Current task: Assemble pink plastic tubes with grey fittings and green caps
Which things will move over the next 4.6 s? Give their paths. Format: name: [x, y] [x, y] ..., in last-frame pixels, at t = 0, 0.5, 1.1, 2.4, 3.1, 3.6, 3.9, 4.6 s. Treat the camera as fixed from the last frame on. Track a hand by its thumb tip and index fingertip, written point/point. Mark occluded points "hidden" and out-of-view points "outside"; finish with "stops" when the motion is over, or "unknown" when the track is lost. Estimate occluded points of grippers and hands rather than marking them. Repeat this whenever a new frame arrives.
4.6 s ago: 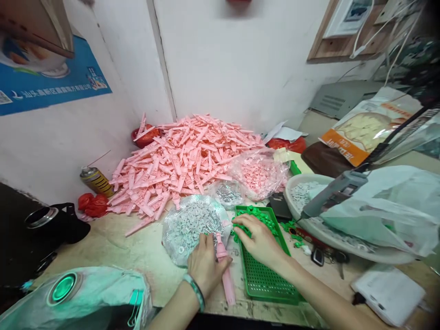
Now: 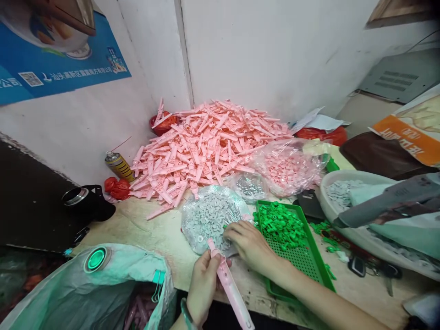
pink plastic tube body: [230, 286] [224, 254] [227, 247] [218, 240] [236, 258] [230, 253] [231, 248] [232, 236]
pink plastic tube half shell: hidden hidden hidden hidden hidden hidden [245, 153] [229, 232]
left hand: [224, 251]/[222, 262] [224, 241]/[224, 249] [221, 234]/[222, 238] [213, 230]/[215, 229] [241, 245]/[237, 230] [234, 243]/[233, 239] unknown
right hand: [231, 238]/[227, 241] [237, 242]/[233, 248] [236, 228]/[225, 228] [237, 235]/[226, 229] [235, 234]/[235, 241] [236, 185]/[230, 179] [233, 166]/[227, 168] [244, 245]/[232, 226]

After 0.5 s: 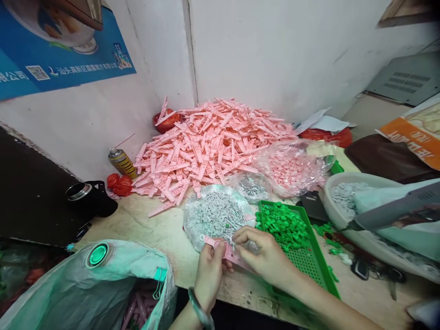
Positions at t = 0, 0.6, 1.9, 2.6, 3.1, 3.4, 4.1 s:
pink plastic tube body: [227, 253] [230, 246] [221, 239] [239, 257] [233, 252] [234, 247] [236, 235]
pink plastic tube half shell: hidden hidden hidden hidden hidden [249, 153] [232, 232]
left hand: [227, 240]/[226, 248] [224, 233]/[224, 237] [215, 229]/[217, 228] [244, 244]/[240, 230] [236, 242]/[235, 238] unknown
right hand: [239, 241]/[236, 247] [238, 228]/[227, 227] [239, 234]/[228, 228] [238, 233]/[237, 240] [239, 184]/[233, 178] [236, 165]/[230, 167] [247, 245]/[235, 225]

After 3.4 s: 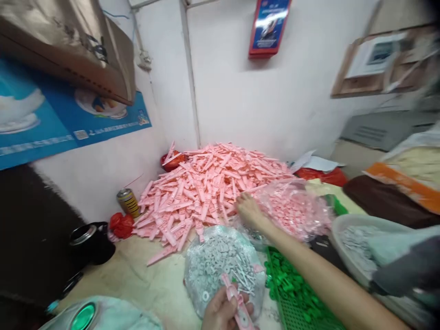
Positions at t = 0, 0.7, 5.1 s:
pink plastic tube body: [240, 311] [241, 294] [267, 297]
pink plastic tube half shell: [249, 192] [238, 288] [267, 294]
right hand: [238, 205]/[232, 207] [255, 308]/[240, 279] [275, 319]/[265, 306]

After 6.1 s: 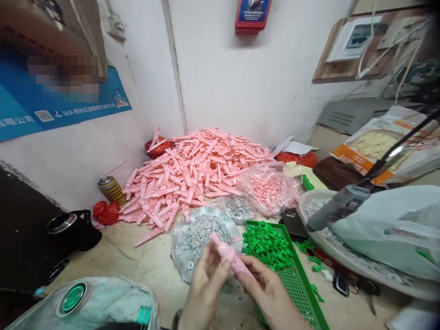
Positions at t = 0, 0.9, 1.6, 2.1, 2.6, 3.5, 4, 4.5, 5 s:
pink plastic tube body: [234, 259] [222, 259] [224, 253] [224, 246] [223, 241] [230, 269] [245, 279] stops
pink plastic tube half shell: [234, 258] [222, 258] [224, 251] [224, 245] [224, 240] [230, 269] [245, 279] stops
small green cap: hidden hidden hidden hidden hidden hidden [253, 261] [251, 267] [252, 271]
right hand: [239, 270]/[231, 267] [238, 267]/[240, 269] [244, 253]/[239, 271] unknown

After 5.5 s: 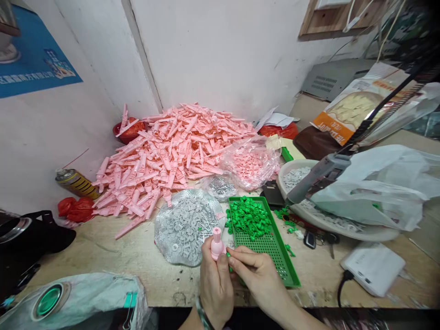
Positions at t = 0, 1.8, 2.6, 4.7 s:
pink plastic tube body: [218, 247] [249, 275] [252, 281] hidden
pink plastic tube half shell: [218, 247] [249, 275] [252, 281] hidden
grey electric screwdriver: [318, 179] [373, 256] [400, 310] [377, 164]
left hand: [225, 251]/[216, 235] [244, 242]/[255, 256] [248, 247]/[260, 271] unknown
right hand: [226, 258]/[216, 257] [303, 248]/[308, 258] [291, 285]/[293, 294] [247, 215]/[220, 214]

